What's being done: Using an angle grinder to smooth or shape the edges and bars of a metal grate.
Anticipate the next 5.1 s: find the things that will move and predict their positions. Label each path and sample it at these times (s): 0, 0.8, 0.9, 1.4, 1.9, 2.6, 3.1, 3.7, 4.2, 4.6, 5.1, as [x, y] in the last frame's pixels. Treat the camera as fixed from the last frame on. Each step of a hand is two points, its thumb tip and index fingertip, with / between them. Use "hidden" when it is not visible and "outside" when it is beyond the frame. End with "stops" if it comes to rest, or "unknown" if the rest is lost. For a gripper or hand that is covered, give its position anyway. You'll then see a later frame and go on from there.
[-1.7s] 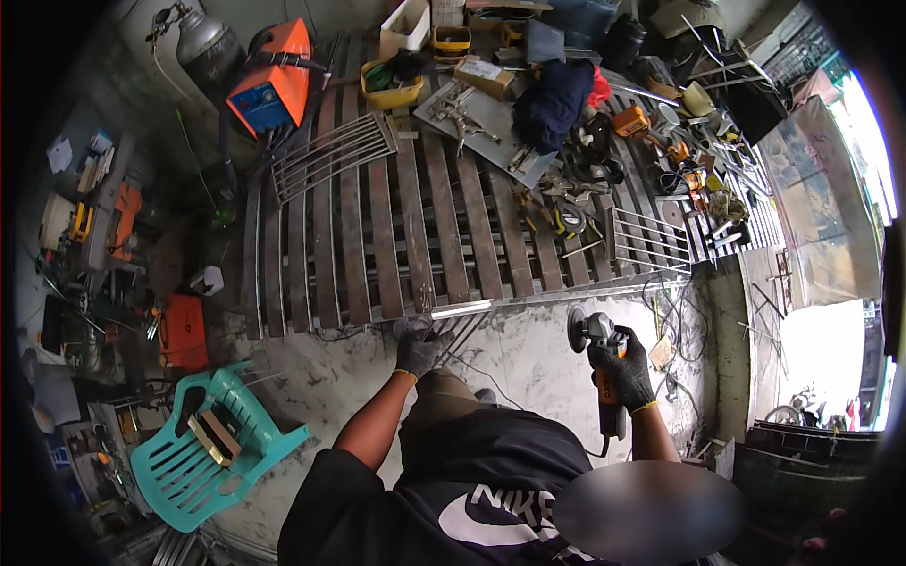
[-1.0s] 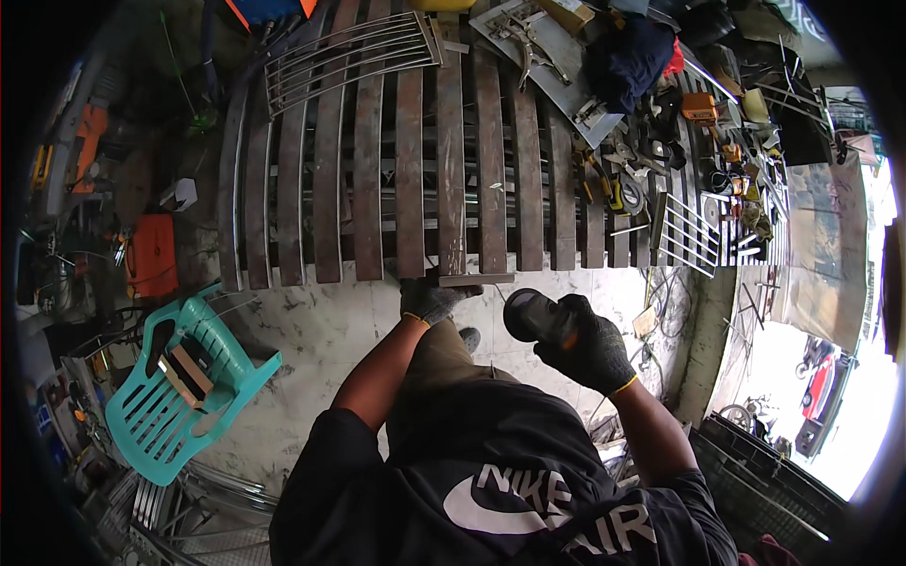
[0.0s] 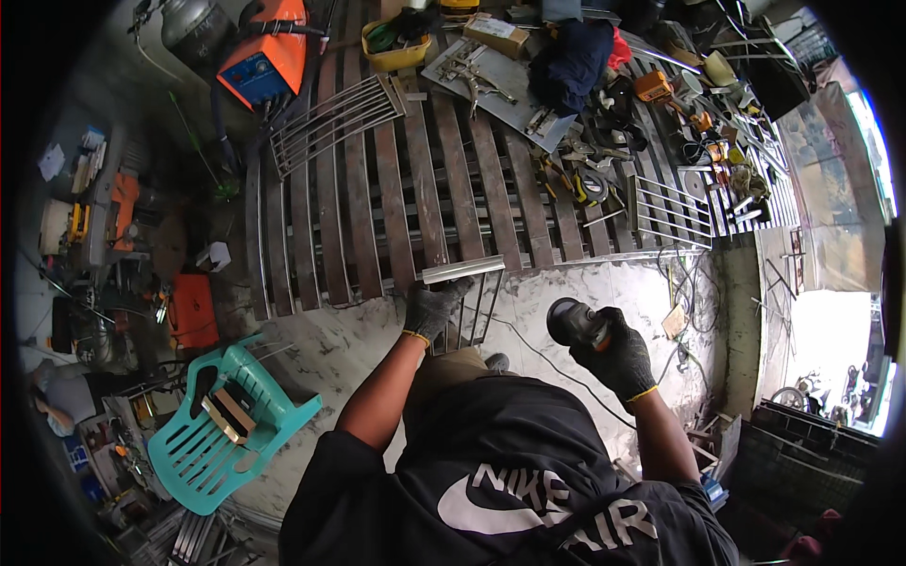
orange and black angle grinder: [583, 327] [627, 381] [625, 380] [599, 381] [574, 383] [634, 381] [653, 389] [584, 316] [541, 305] [529, 297] [503, 293]
steel bar grate: [464, 297] [393, 214] [396, 211] [379, 165] [391, 205] [400, 209] [413, 307] [478, 290] [485, 292] [486, 297] [482, 299]
left hand: [468, 283]/[460, 281] [299, 180]/[313, 209] [306, 178]/[320, 202] [304, 158]/[313, 168] [335, 208]/[349, 222] [400, 198]/[401, 179] [416, 305]/[393, 292] [481, 296]/[474, 287] [485, 302]/[467, 283] [489, 306]/[473, 278] [485, 294]/[469, 277]
right hand: [574, 350]/[601, 314] [616, 382]/[638, 374] [614, 380]/[636, 372] [582, 380]/[611, 378] [555, 377]/[590, 377] [622, 368]/[645, 354] [667, 362]/[661, 352] [575, 342]/[595, 300] [539, 333]/[554, 286] [528, 320]/[543, 280] [497, 315]/[517, 277]

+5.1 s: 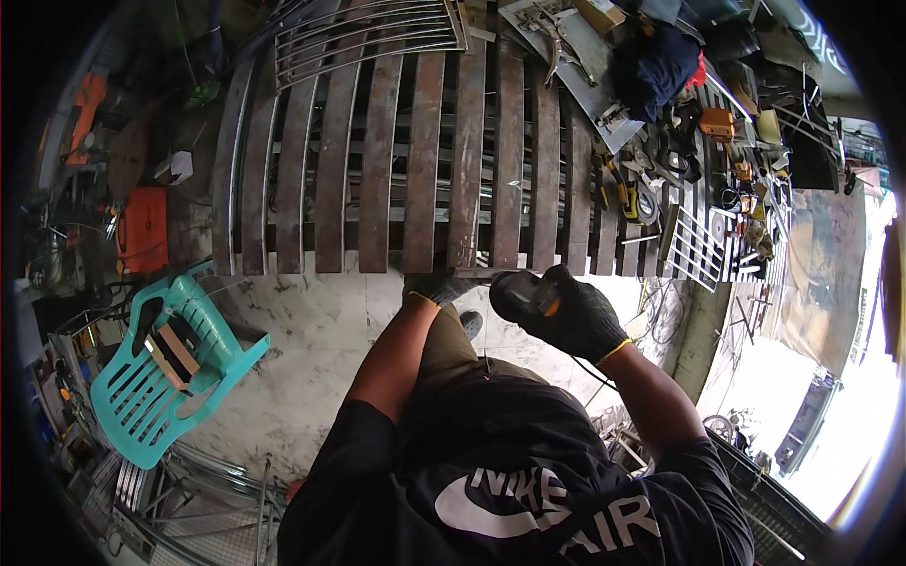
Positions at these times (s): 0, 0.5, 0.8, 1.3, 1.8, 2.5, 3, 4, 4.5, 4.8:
orange and black angle grinder: [529, 297] [490, 295] [478, 294] [490, 293] [523, 293] [558, 292] [558, 299] [562, 296] [478, 287] [488, 290]
steel bar grate: [476, 275] hidden hidden hidden [476, 273] [487, 271] [488, 269] stops
left hand: [481, 270]/[466, 247] [477, 262]/[461, 245] [469, 258]/[452, 244] [472, 259]/[457, 245] [480, 266]/[468, 249] [483, 276]/[467, 250] [479, 276]/[463, 247] [481, 277]/[472, 249] [480, 273]/[471, 246] [458, 259]/[460, 239]
right hand: [520, 323]/[547, 282] [481, 323]/[510, 277] [467, 322]/[501, 272] [478, 318]/[513, 273] [513, 317]/[542, 279] [547, 312]/[576, 280] [548, 320]/[578, 285] [552, 318]/[581, 284] [466, 314]/[502, 271] [472, 312]/[513, 271]

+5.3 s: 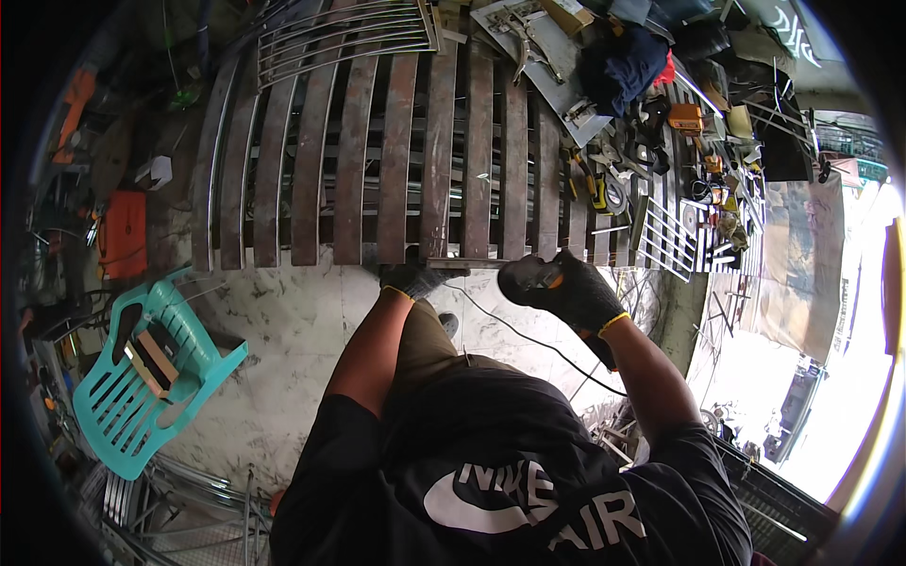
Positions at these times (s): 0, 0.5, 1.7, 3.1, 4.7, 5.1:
orange and black angle grinder: [534, 280] [527, 293] [454, 282] [521, 282] [476, 289] [453, 287]
steel bar grate: [466, 265] [464, 266] hidden [464, 268] [447, 269] [449, 269]
left hand: [420, 256]/[430, 235] [447, 278]/[446, 247] [447, 260]/[430, 239] [462, 274]/[446, 250] [461, 266]/[451, 243] [455, 265]/[444, 241]
right hand: [521, 300]/[555, 269] [518, 319]/[544, 282] [441, 309]/[477, 266] [513, 304]/[539, 267] [474, 316]/[498, 266] [451, 315]/[471, 268]

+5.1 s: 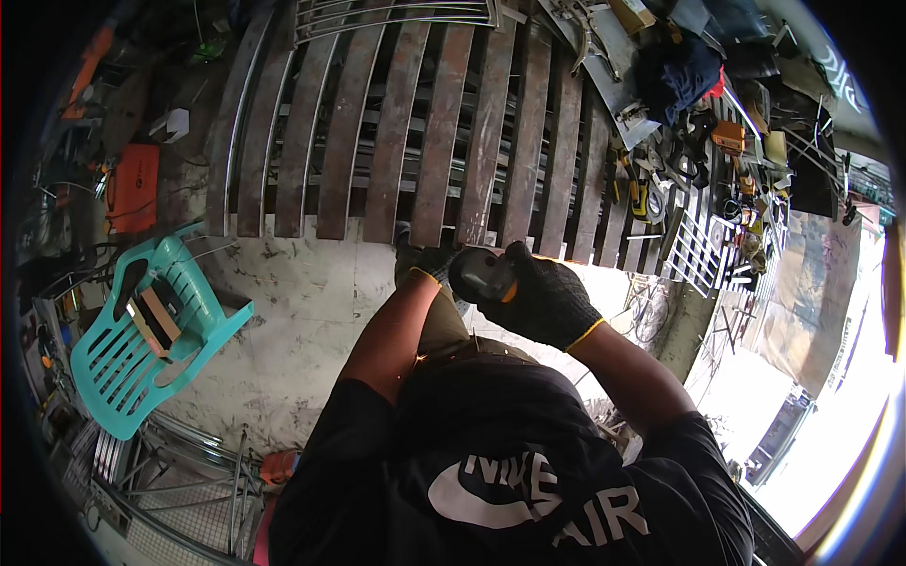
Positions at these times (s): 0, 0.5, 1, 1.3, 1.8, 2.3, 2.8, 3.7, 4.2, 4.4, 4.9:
orange and black angle grinder: [487, 277] [518, 280] [548, 284] [576, 291] [562, 286] [563, 287] [553, 285] [539, 282] [499, 277] [487, 276] [510, 279]
right hand: [482, 306]/[507, 260] [513, 311]/[538, 263] [543, 311]/[567, 267] [563, 308]/[591, 273] [553, 312]/[582, 274] [555, 314]/[584, 278] [547, 313]/[576, 276] [532, 311]/[563, 265] [492, 303]/[524, 263] [481, 304]/[509, 259] [505, 310]/[533, 261]

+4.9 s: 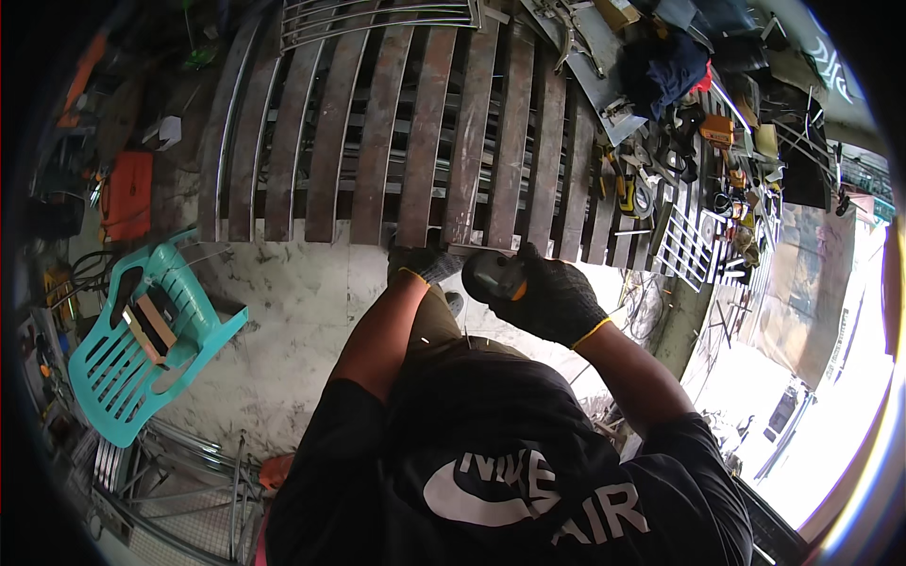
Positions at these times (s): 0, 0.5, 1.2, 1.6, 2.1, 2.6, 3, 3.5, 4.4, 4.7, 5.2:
orange and black angle grinder: [497, 277] [539, 282] [545, 278] [507, 273] [472, 271] [497, 273] [538, 278] [539, 280] [495, 276] [551, 283] [534, 278]
left hand: [475, 253]/[463, 226] [472, 255]/[458, 227] [480, 260]/[468, 226] [459, 245]/[474, 224] [465, 249]/[471, 225] [467, 249]/[477, 229] [486, 263]/[475, 228] [481, 257]/[470, 231] [448, 240]/[456, 226] [436, 231]/[452, 225] [440, 238]/[445, 226]
right hand: [493, 308]/[520, 259] [532, 308]/[562, 268] [535, 301]/[566, 264] [498, 298]/[531, 260] [463, 299]/[494, 252] [486, 298]/[523, 255] [530, 298]/[561, 263] [532, 307]/[562, 266] [486, 303]/[520, 256] [543, 304]/[571, 270] [521, 297]/[553, 262]

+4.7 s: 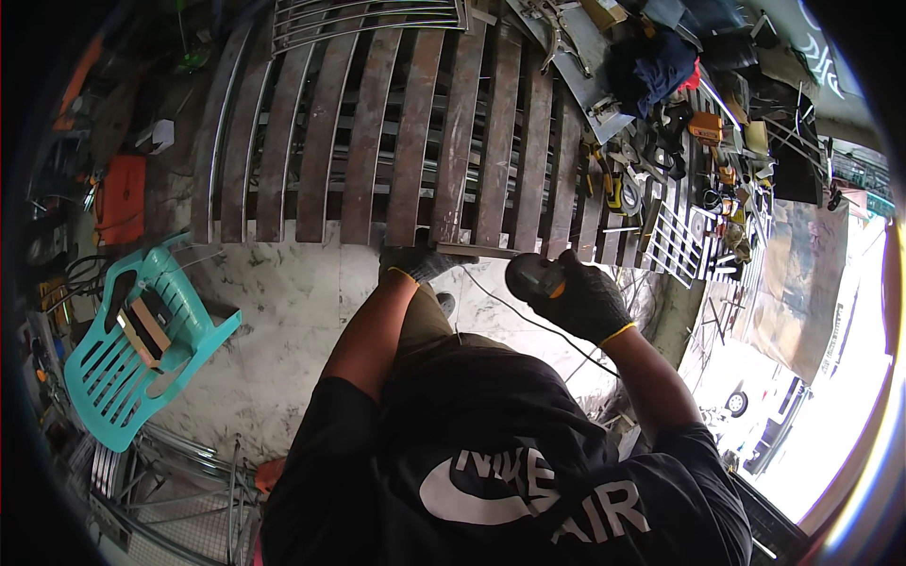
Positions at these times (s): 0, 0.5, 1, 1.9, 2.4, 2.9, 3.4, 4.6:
orange and black angle grinder: [539, 280] [522, 276] [455, 264] [605, 344] [591, 379] [598, 372] [609, 366] [559, 237]
steel bar grate: [474, 252] [469, 249] [462, 252] [445, 260] [425, 331] [496, 335] [420, 178] [424, 177]
left hand: [427, 232]/[442, 226] [431, 239]/[435, 227] [464, 257]/[456, 234] [442, 259]/[430, 247] [425, 308]/[402, 312] [491, 323]/[472, 302] [486, 188]/[456, 175] [445, 183]/[443, 177]
right hand: [532, 301]/[560, 267] [509, 295]/[541, 259] [435, 290]/[479, 250] [584, 348]/[610, 338] [591, 361]/[597, 359] [601, 358]/[607, 351] [608, 351]/[626, 346] [537, 256]/[583, 241]

